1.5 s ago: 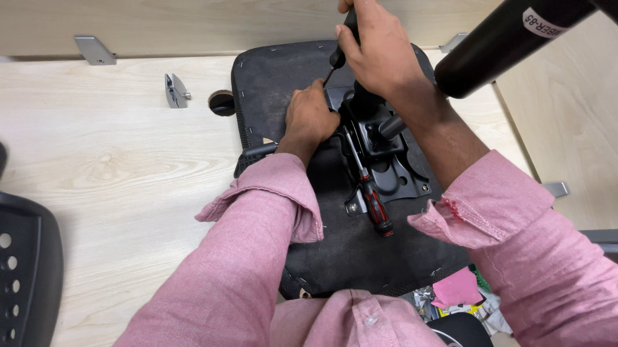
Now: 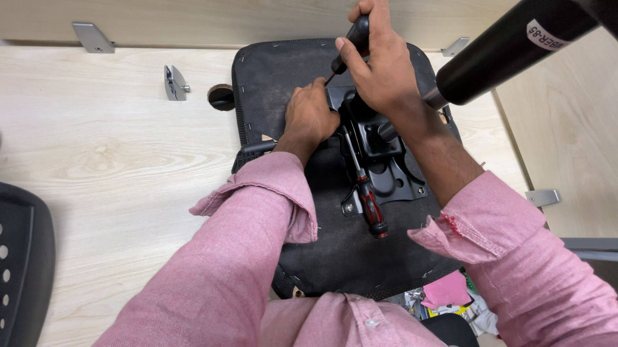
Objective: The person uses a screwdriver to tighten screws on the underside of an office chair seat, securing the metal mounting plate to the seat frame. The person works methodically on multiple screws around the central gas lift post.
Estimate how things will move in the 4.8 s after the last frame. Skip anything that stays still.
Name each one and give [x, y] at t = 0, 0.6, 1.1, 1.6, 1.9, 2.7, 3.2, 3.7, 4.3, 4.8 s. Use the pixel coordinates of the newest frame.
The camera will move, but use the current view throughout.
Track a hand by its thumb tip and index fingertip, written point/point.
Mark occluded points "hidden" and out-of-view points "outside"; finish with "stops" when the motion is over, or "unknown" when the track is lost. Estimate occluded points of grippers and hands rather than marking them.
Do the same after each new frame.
right hand: [340, 38]/[354, 15] [339, 40]/[348, 24] [354, 43]/[354, 21] [349, 35]/[359, 12] [350, 38]/[357, 10] [349, 38]/[360, 16] [354, 33]/[359, 16] [347, 40]/[348, 17] [357, 42]/[357, 20] [340, 49]/[350, 25]

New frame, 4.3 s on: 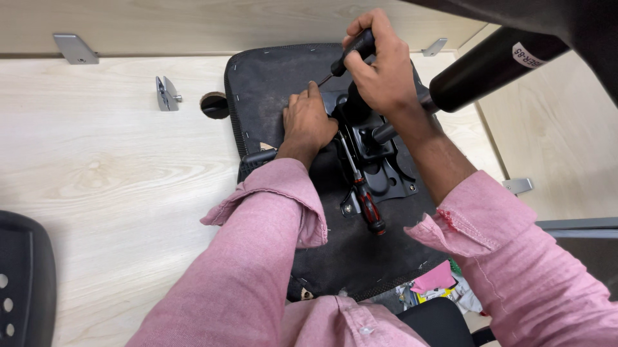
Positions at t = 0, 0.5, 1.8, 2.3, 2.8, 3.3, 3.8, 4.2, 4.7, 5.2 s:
right hand: [352, 50]/[352, 30] [336, 57]/[346, 34] [350, 51]/[356, 28] [348, 56]/[354, 33] [336, 47]/[341, 22] [330, 55]/[337, 36] [347, 49]/[353, 31] [353, 51]/[360, 35] [352, 51]/[358, 33] [335, 43]/[347, 25]

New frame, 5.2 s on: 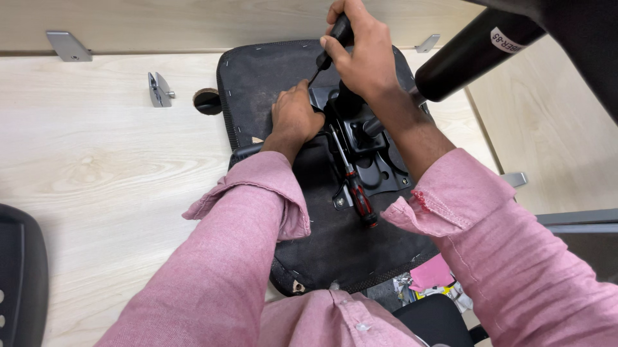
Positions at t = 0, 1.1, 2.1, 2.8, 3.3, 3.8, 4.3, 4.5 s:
left hand: [318, 121]/[303, 84] [319, 118]/[305, 84] [319, 119]/[305, 86] [320, 119]/[303, 83] [322, 121]/[295, 73] [323, 123]/[299, 79] [322, 122]/[301, 82] [321, 120]/[303, 83]
right hand: [323, 38]/[333, 19] [332, 43]/[341, 10] [336, 28]/[335, 6] [332, 29]/[335, 5] [333, 31]/[336, 7] [322, 28]/[333, 10] [326, 29]/[339, 8] [325, 33]/[332, 16]

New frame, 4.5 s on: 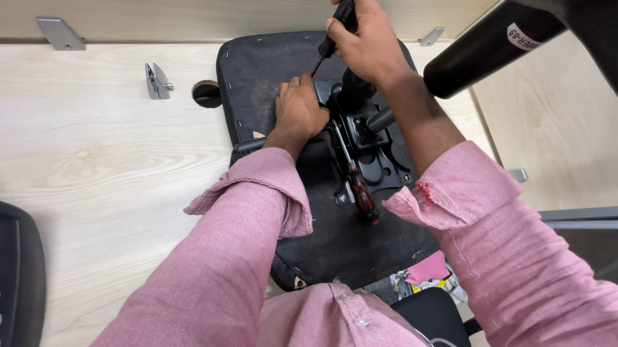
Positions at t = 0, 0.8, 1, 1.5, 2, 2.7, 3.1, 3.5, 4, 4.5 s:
right hand: [330, 23]/[338, 5] [332, 22]/[330, 9] [335, 34]/[331, 11] [323, 24]/[330, 16] [333, 27]/[338, 27] [326, 13]/[338, 12] [330, 8]/[336, 11] [333, 28]/[340, 21] [337, 24]/[344, 1] [338, 39]/[340, 14]

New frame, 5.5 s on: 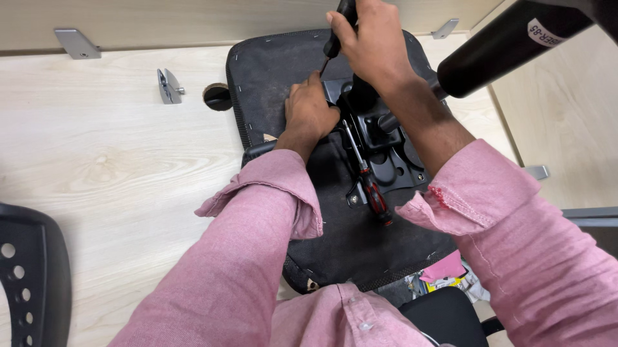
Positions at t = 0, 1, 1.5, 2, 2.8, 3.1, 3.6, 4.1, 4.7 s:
black-handled screwdriver: [334, 41] [339, 39] [338, 41] [339, 38] [348, 41] [351, 63] [369, 132] [385, 180] [396, 197]
black office chair seat with gas lift post: [356, 158] [356, 158] [356, 158] [356, 158] [356, 158] [356, 158] [370, 158] [379, 168] [376, 171]
left hand: [334, 112]/[312, 73] [331, 113]/[313, 75] [331, 112]/[312, 74] [333, 113]/[313, 74] [334, 112]/[314, 69] [336, 115]/[317, 67] [329, 110]/[325, 83] [347, 136]/[344, 103] [345, 170]/[343, 144]
right hand: [330, 14]/[346, 12] [343, 23]/[351, 20] [340, 25]/[349, 31] [336, 25]/[353, 21] [350, 31]/outside [342, 57]/[358, 38] [366, 147]/[385, 146] [372, 187]/[379, 180] [382, 210]/[391, 203]

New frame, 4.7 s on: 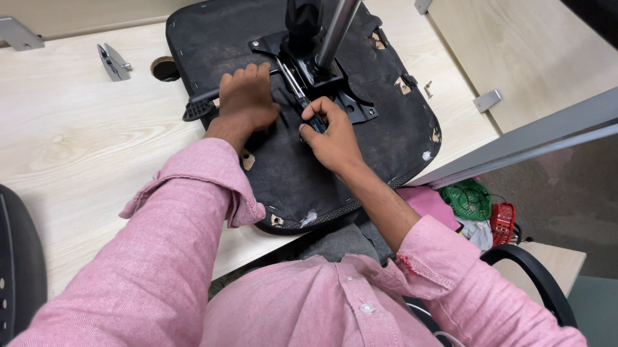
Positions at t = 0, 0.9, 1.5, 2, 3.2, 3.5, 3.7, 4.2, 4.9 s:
black-handled screwdriver: [308, 110] [366, 123] [407, 131] [405, 125] [427, 73] stops
red and black screwdriver: [306, 102] [306, 102] [306, 102] [306, 102] [248, 125] [253, 120] [282, 117] [334, 92] [351, 77]
black office chair seat with gas lift post: [304, 104] [316, 112] [349, 125] [315, 127] [360, 96] stops
small metal screw: [427, 92] [427, 92] [427, 92] [427, 92] [384, 81] [378, 86] [380, 92] [381, 73] [380, 81]
left hand: [273, 107]/[264, 80] [268, 108]/[256, 85] [290, 123]/[287, 109] [261, 113]/[241, 90] [263, 101]/[245, 99] [275, 99]/[271, 99] [314, 99]/[308, 93] [371, 72]/[368, 67] [386, 56]/[381, 53]
right hand: [301, 128]/[307, 120] [336, 140]/[335, 134] [353, 146]/[349, 126] [365, 131]/[363, 111] [383, 87]/[378, 80] [380, 85]/[373, 84] [384, 84]/[378, 83] [397, 65]/[390, 64] [394, 76]/[388, 73]

